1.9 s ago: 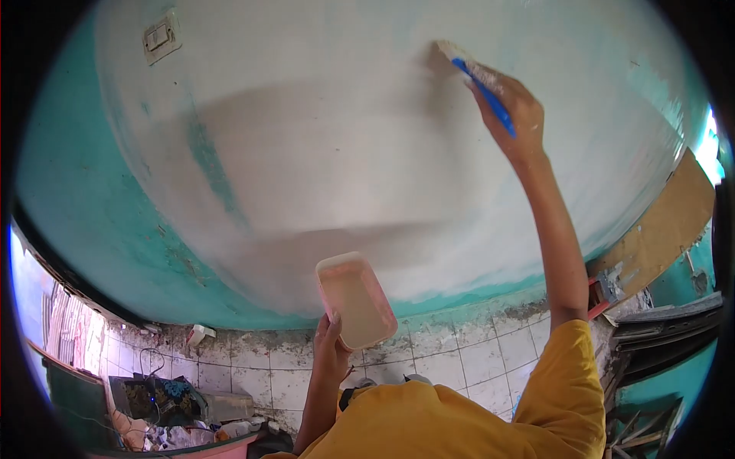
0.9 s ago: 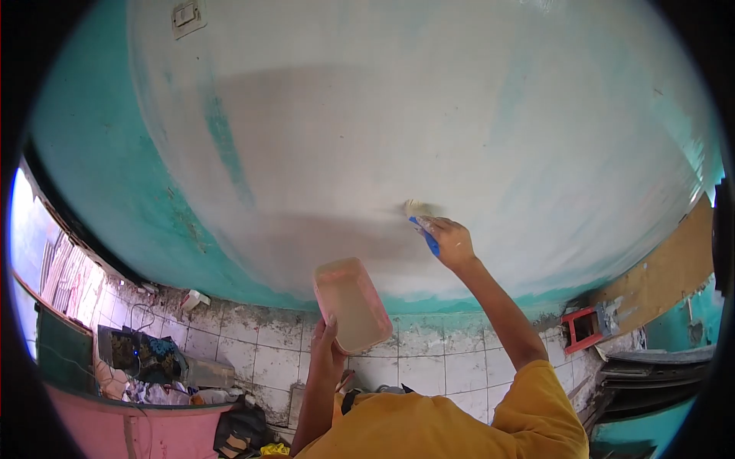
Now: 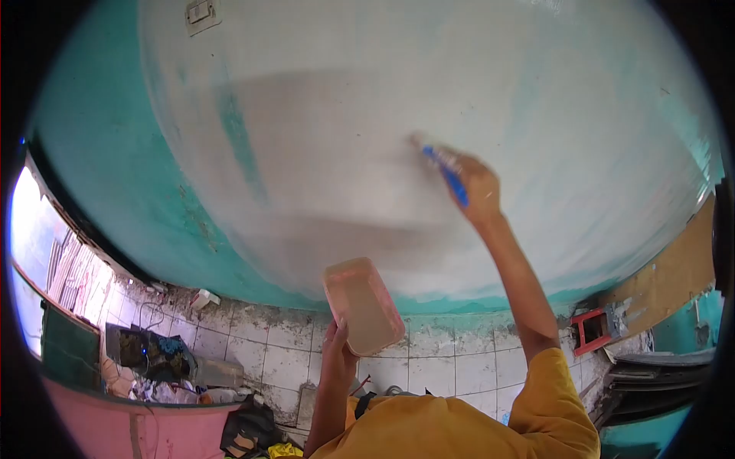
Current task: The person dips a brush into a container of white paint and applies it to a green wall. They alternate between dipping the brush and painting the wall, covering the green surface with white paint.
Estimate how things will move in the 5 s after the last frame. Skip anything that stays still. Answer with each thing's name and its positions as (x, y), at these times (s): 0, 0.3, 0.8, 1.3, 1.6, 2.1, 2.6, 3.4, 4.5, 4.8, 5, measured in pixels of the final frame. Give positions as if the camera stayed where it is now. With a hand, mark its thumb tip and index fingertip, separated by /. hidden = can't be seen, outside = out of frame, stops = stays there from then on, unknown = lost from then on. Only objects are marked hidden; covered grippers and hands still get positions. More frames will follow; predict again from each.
paintbrush with blue handle: (440, 164) (413, 182) (403, 111) (365, 171) (350, 181) (338, 100) (352, 158) (376, 241) (404, 316) (418, 323) (414, 323)
pink plastic paint container: (363, 305) (333, 277) (303, 255) (289, 254) (287, 256) (280, 256) (281, 262) (292, 261) (365, 299) (365, 303) (359, 303)
left hand: (342, 324)/(348, 311) (309, 290)/(320, 281) (278, 263)/(293, 258) (264, 260)/(280, 255) (262, 263)/(277, 258) (256, 263)/(272, 259) (258, 269)/(272, 264) (273, 274)/(280, 264) (356, 323)/(349, 299) (349, 320)/(348, 302) (337, 315)/(342, 302)
right hand: (448, 169)/(441, 151) (421, 189)/(412, 174) (402, 121)/(397, 106) (369, 172)/(362, 160) (360, 184)/(346, 171) (345, 103)/(334, 85) (360, 162)/(350, 146) (377, 238)/(382, 233) (396, 307)/(400, 308) (417, 311)/(414, 310) (417, 313)/(413, 311)

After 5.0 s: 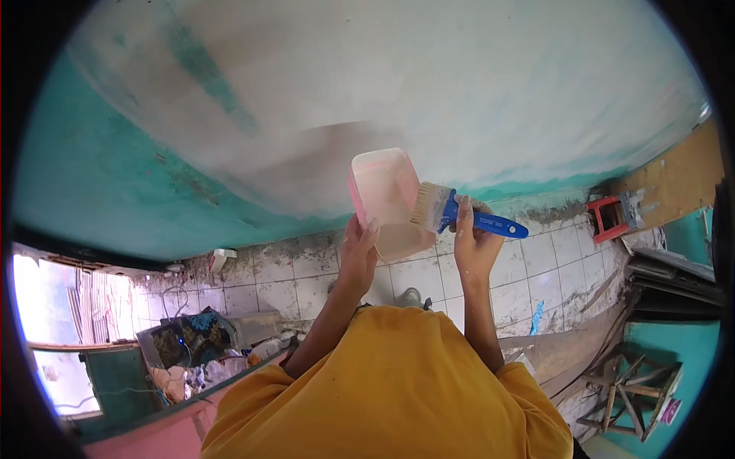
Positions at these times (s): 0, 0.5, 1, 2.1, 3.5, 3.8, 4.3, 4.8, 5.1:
paintbrush with blue handle: (463, 215) (404, 186) (389, 134) (384, 91) (360, 86) (368, 116) (369, 118) (377, 166) (385, 159)
pink plastic paint container: (392, 204) (314, 202) (285, 203) (283, 205) (275, 217) (273, 218) (277, 218) (281, 212) (295, 213)
left hand: (372, 224)/(371, 209) (293, 216)/(300, 205) (261, 220)/(271, 207) (257, 222)/(270, 209) (251, 236)/(263, 222) (250, 236)/(261, 223) (254, 237)/(265, 223) (262, 236)/(271, 221) (278, 233)/(285, 220)
right hand: (465, 202)/(458, 201) (415, 179)/(411, 179) (397, 142)/(398, 136) (391, 87)/(386, 89) (369, 81)/(364, 81) (375, 122)/(377, 116) (381, 120)/(378, 112) (389, 168)/(385, 163) (402, 154)/(393, 152)

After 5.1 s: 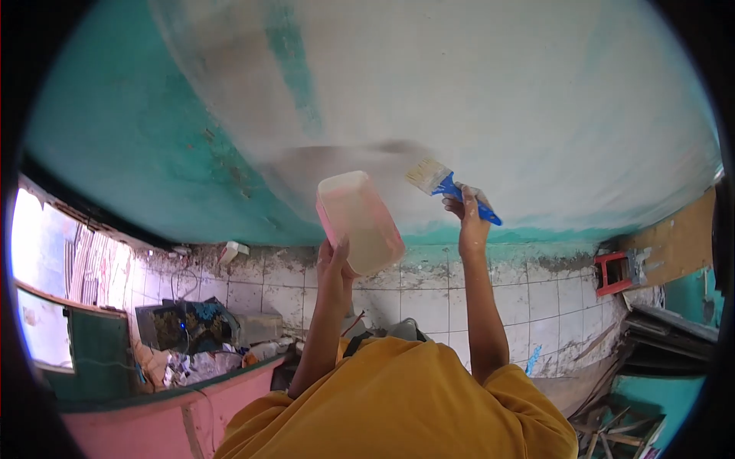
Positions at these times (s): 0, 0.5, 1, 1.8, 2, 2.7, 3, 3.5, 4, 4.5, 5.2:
paintbrush with blue handle: (451, 189) (444, 241) (461, 226) (327, 213) (317, 199) (308, 148) (332, 165) (334, 170) (326, 110) hidden hidden
pink plastic paint container: (359, 223) (390, 242) (372, 238) (291, 216) (282, 211) (272, 197) (279, 195) (263, 189) (248, 193) (251, 192) (239, 197)
left hand: (341, 239)/(344, 227) (383, 265)/(366, 244) (370, 264)/(357, 244) (278, 236)/(286, 222) (263, 230)/(276, 217) (252, 211)/(270, 204) (258, 206)/(274, 202) (244, 203)/(259, 198) (226, 210)/(246, 201) (232, 213)/(250, 201) (218, 216)/(238, 208)
right hand: (469, 188)/(458, 185) (444, 223)/(450, 234) (476, 195)/(467, 215) (321, 189)/(331, 202) (312, 174)/(320, 191) (305, 120)/(318, 139) (333, 143)/(340, 161) (328, 160)/(334, 165) (312, 100)/(325, 93) unknown

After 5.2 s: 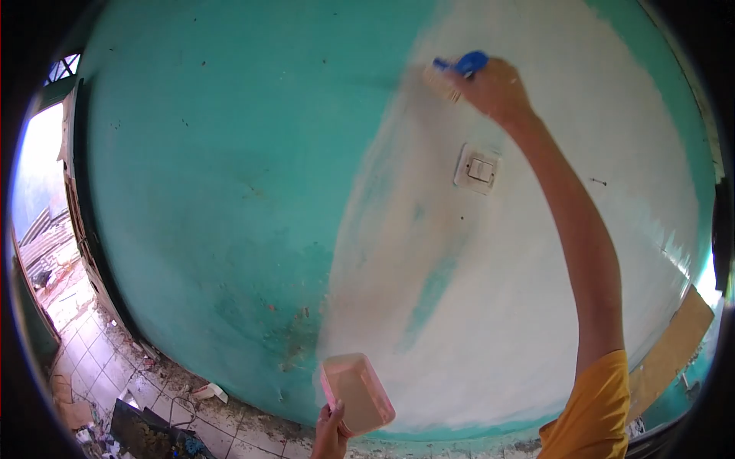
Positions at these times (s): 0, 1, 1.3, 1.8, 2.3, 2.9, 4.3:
paintbrush with blue handle: (454, 71) (445, 101) (467, 89) (437, 145) (451, 21) (466, 58) (472, 80)
pink plastic paint container: (357, 394) hidden hidden hidden hidden (350, 392) (348, 411)
right hand: (446, 71)/(462, 71) (460, 113)/(455, 105) (455, 99)/(487, 108) (448, 154)/(435, 144) (444, 27)/(462, 29) (444, 72)/(472, 79) (452, 89)/(473, 94)

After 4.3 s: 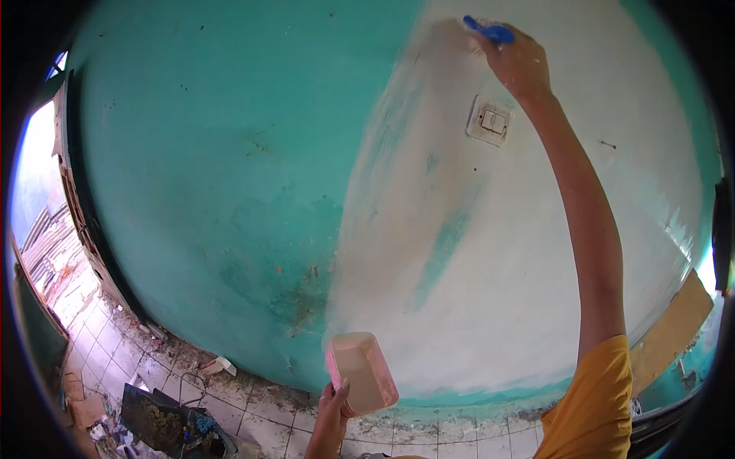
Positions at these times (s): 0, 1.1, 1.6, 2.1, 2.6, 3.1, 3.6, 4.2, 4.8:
paintbrush with blue handle: (485, 32) (402, 260) (404, 252) (439, 191) (423, 216) (386, 287) (426, 203) (439, 170) (417, 224)
pink plastic paint container: (362, 373) (361, 380) (361, 387) (348, 390) (345, 388) (349, 387) (354, 391) (363, 394) (343, 396)
left hand: (344, 383)/(348, 377) (344, 391)/(345, 386) (345, 397)/(346, 392) (333, 401)/(334, 396) (328, 399)/(331, 393) (333, 399)/(333, 391) (339, 403)/(338, 396) (347, 404)/(348, 399) (330, 408)/(330, 401)
right hand: (465, 39)/(485, 46) (409, 268)/(401, 251) (418, 257)/(403, 239) (439, 200)/(434, 184) (425, 223)/(430, 209) (394, 291)/(389, 277) (437, 214)/(431, 201) (447, 178)/(437, 159) (419, 229)/(416, 213)

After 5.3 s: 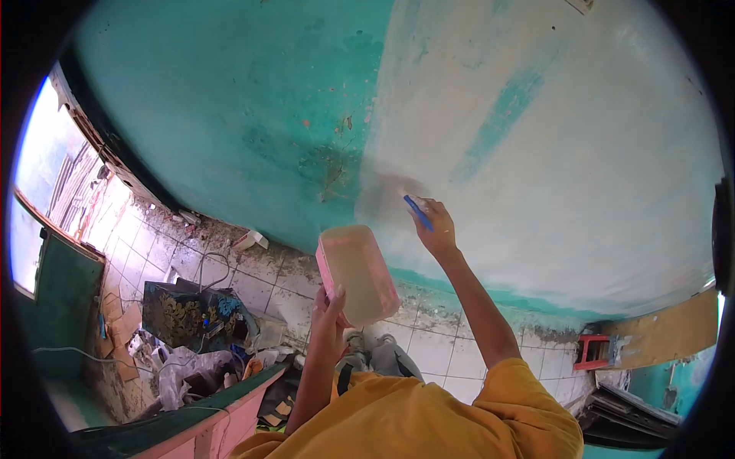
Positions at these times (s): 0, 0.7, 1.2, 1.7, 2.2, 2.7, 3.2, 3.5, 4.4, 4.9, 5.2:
paintbrush with blue handle: (415, 208) (471, 294) (526, 299) (579, 296) (593, 294) (593, 277) (687, 182) hidden hidden hidden hidden
pink plastic paint container: (357, 275) (416, 266) (466, 267) (523, 287) (548, 299) (550, 290) (540, 278) (533, 272) (548, 264) (548, 259) (545, 255)
left hand: (340, 291)/(342, 280) (404, 289)/(393, 266) (461, 293)/(440, 264) (521, 307)/(498, 283) (547, 316)/(528, 298) (545, 305)/(530, 291) (533, 292)/(520, 281) (527, 283)/(504, 271) (540, 290)/(533, 272) (538, 277)/(538, 273) (537, 278)/(530, 270)
right hand: (412, 213)/(414, 197) (460, 287)/(462, 287) (521, 288)/(517, 289) (581, 287)/(576, 293) (595, 288)/(591, 290) (596, 269)/(592, 269) (684, 178)/(687, 165) unknown

